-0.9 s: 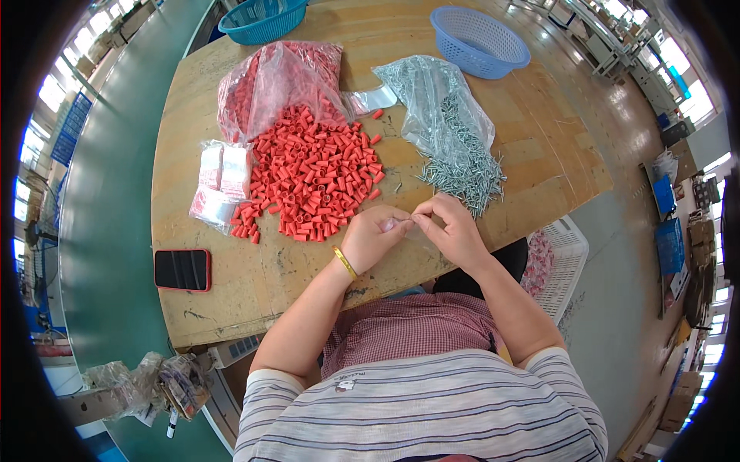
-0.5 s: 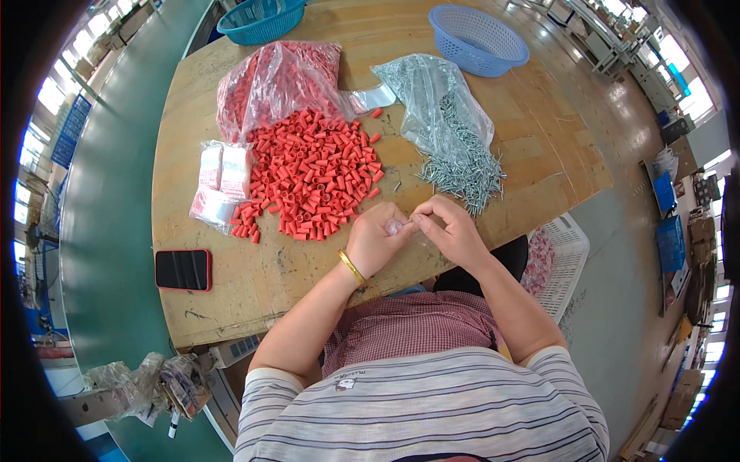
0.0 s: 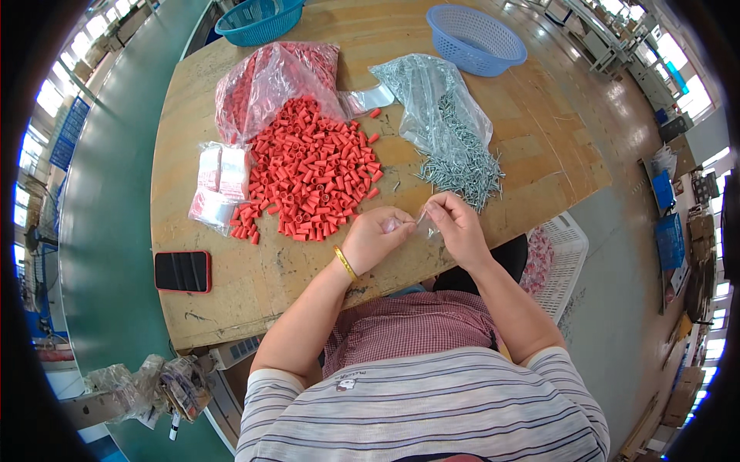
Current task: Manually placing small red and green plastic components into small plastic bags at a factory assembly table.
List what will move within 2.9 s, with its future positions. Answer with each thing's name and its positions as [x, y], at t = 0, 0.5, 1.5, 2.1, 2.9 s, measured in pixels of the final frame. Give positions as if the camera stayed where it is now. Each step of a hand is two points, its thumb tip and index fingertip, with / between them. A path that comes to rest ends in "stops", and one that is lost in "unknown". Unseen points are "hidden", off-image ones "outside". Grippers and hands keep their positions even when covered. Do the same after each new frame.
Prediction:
small clear plastic bag: [425, 224] [424, 225] [422, 224] [413, 203] [410, 210]
left hand: [413, 230]/[410, 223] [412, 226]/[409, 221] [413, 226]/[409, 221] [401, 220]/[396, 214] [398, 221]/[395, 211]
right hand: [431, 208]/[427, 212] [431, 209]/[425, 212] [429, 210]/[425, 211] [420, 216]/[429, 210] [416, 219]/[421, 218]

